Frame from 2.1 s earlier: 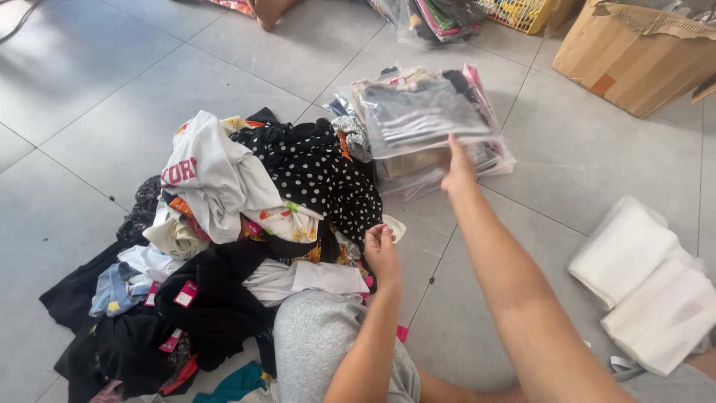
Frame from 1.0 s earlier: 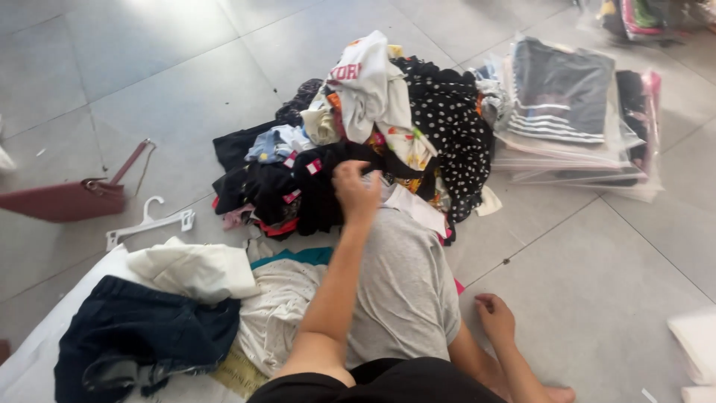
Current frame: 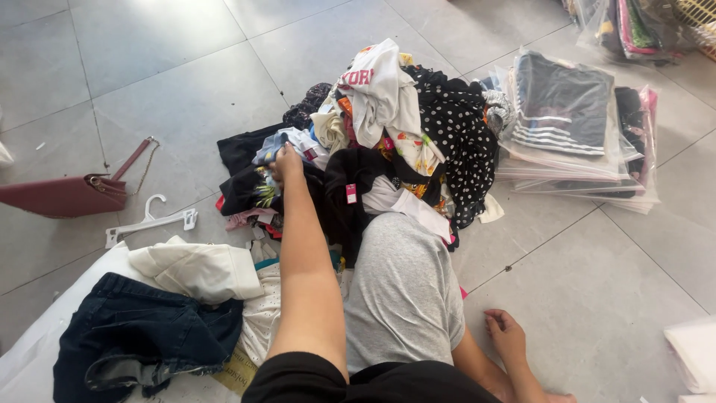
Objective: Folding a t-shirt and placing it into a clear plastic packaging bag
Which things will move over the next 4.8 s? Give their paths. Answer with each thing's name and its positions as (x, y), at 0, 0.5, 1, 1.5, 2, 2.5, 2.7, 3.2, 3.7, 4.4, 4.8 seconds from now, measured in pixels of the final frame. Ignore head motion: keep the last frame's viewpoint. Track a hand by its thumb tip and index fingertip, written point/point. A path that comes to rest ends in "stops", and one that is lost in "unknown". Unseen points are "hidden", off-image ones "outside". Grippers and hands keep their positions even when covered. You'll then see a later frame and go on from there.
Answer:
blue and white printed t-shirt: (277, 147) (369, 176) (488, 301) (663, 358) outside (656, 362) (591, 320) (578, 326) (556, 327) (688, 305) (579, 321)
left hand: (285, 142)/(287, 146) (430, 221)/(436, 209) outside (570, 290)/(579, 265) (573, 342)/(594, 317) (543, 283)/(551, 298) (510, 268)/(521, 281) (527, 287)/(499, 293) (519, 255)/(508, 260) (542, 244)/(553, 246) (515, 308)/(480, 308)
right hand: (490, 319)/(486, 313) (477, 313)/(479, 301) (552, 348)/(566, 322) outside outside (704, 289)/outside (527, 344)/(550, 299) (568, 346)/(562, 328) outside outside outside

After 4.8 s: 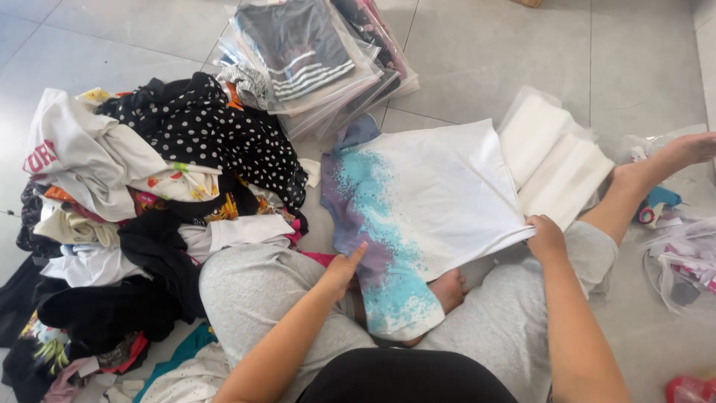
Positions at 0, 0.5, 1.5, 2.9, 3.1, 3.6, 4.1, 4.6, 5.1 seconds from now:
blue and white printed t-shirt: (420, 207) (422, 210) (419, 197) (413, 188) (408, 195) (429, 112) (419, 152) (407, 178) (410, 192)
left hand: (368, 241)/(353, 257) (375, 297)/(365, 255) (365, 290)/(369, 285) (317, 237)/(312, 237) (303, 226)/(300, 228) (290, 61)/(293, 59) (314, 192)/(312, 190) (313, 232)/(299, 227) (305, 228)/(301, 231)
right hand: (531, 232)/(525, 225) (535, 250)/(530, 234) (536, 240)/(538, 232) (512, 225)/(519, 211) (538, 227)/(543, 208) (590, 88)/(611, 75) (530, 185)/(540, 173) (505, 222)/(512, 210) (519, 232)/(516, 228)

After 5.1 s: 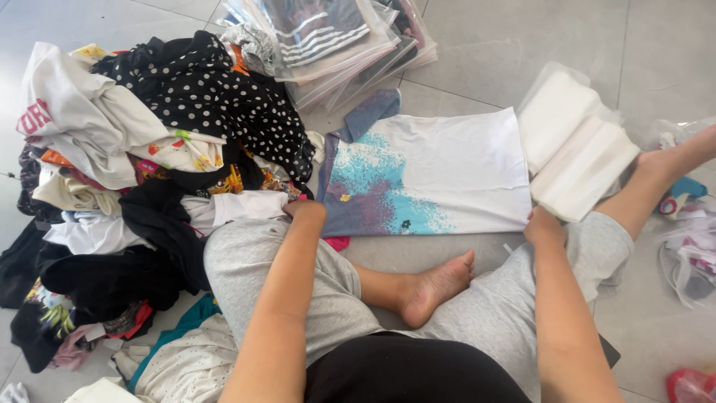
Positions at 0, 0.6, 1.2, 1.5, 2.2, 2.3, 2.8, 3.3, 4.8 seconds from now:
blue and white printed t-shirt: (423, 176) (421, 173) (429, 172) (425, 176) (425, 177) (430, 178) (435, 169) (423, 175) (425, 202)
left hand: (311, 208)/(307, 210) (351, 183)/(354, 174) (338, 158)/(348, 173) (340, 158)/(338, 184) (336, 201)/(328, 204) (330, 187)/(325, 191) (368, 117)/(349, 119) (363, 102)/(360, 94) (346, 156)/(332, 164)
right hand: (532, 224)/(530, 219) (488, 198)/(491, 191) (385, 164)/(392, 160) (403, 220)/(395, 224) (407, 200)/(416, 183) (392, 204)/(400, 180) (450, 137)/(450, 115) (457, 149)/(456, 137) (517, 166)/(530, 171)

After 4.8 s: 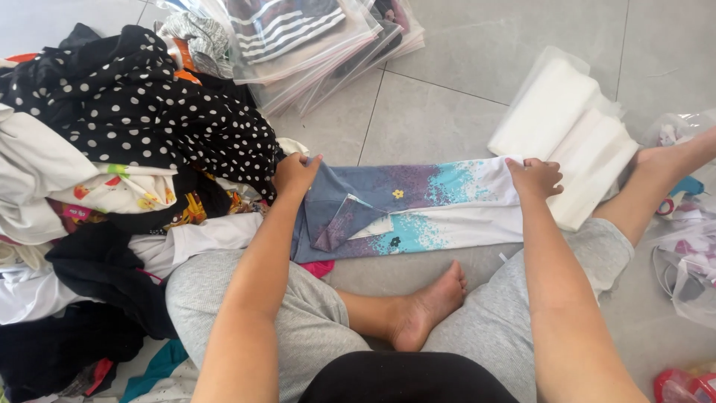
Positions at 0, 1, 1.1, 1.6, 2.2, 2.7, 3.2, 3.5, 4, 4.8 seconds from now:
blue and white printed t-shirt: (412, 207) (414, 192) (413, 192) (414, 188) (415, 190) (414, 186) stops
left hand: (321, 156)/(305, 162) (301, 143)/(302, 154) (303, 147)/(303, 154) (299, 143)/(300, 149) (309, 151)/(307, 154) (316, 149)/(303, 135) (333, 148)/(329, 140) (350, 160)/(336, 165) (333, 160)/(318, 150) (371, 179)/(365, 147)
right hand: (511, 161)/(524, 165) (528, 139)/(529, 159) (523, 142)/(525, 156) (529, 144)/(538, 148) (521, 148)/(529, 147) (501, 145)/(525, 123) (371, 166)/(379, 153) (362, 171)/(367, 169) (384, 165)/(389, 150) (458, 167)/(490, 152)

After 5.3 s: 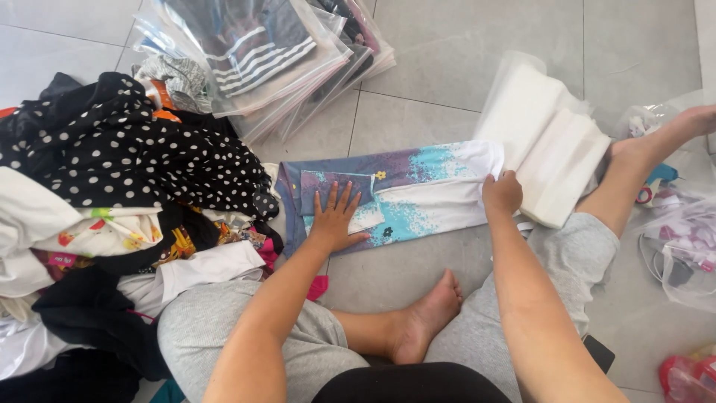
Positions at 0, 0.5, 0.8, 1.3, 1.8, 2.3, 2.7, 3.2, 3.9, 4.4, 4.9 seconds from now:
blue and white printed t-shirt: (392, 196) (432, 210) (372, 212) (370, 205) (371, 203) (374, 206) (368, 206) (358, 205) stops
left hand: (369, 236)/(357, 195) (349, 193)/(345, 179) (305, 184)/(334, 189) (336, 199)/(326, 194) (366, 221)/(359, 189) (368, 236)/(353, 208) (324, 197)/(351, 216) (261, 146)/(293, 139) (350, 243)/(322, 202) (353, 254)/(321, 201) (351, 257)/(321, 202)
right hand: (491, 175)/(503, 177) (542, 179)/(544, 173) (385, 187)/(396, 168) (376, 208)/(387, 187) (383, 198)/(395, 175) (402, 201)/(438, 191) (381, 219)/(381, 207) (397, 263)/(381, 266) (381, 251)/(392, 223) (468, 171)/(490, 159) (472, 178)/(503, 160)

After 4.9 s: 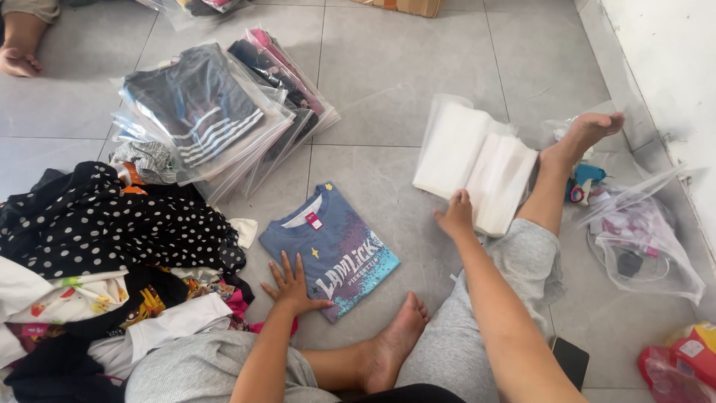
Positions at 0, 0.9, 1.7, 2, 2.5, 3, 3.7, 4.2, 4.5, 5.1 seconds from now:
clear plastic packaging bag: hidden hidden (457, 148) (470, 159) (420, 191) (347, 283) (337, 239) (320, 252) (319, 240) (339, 236)
left hand: (332, 304)/(297, 255) (337, 303)/(301, 255) (335, 302)/(299, 254) (337, 301)/(299, 253) (338, 288)/(299, 245) (328, 278)/(344, 267) (292, 285)/(317, 252) (308, 273)/(310, 263) (288, 246)/(289, 255) (364, 299)/(354, 287)
right hand: (435, 211)/(459, 190) (476, 229)/(502, 218) (439, 181)/(449, 172) (456, 180)/(457, 185) (420, 199)/(412, 204) (349, 351)/(351, 272) (372, 295)/(368, 294) (377, 280)/(367, 276) (372, 276)/(367, 273) (354, 289)/(361, 289)

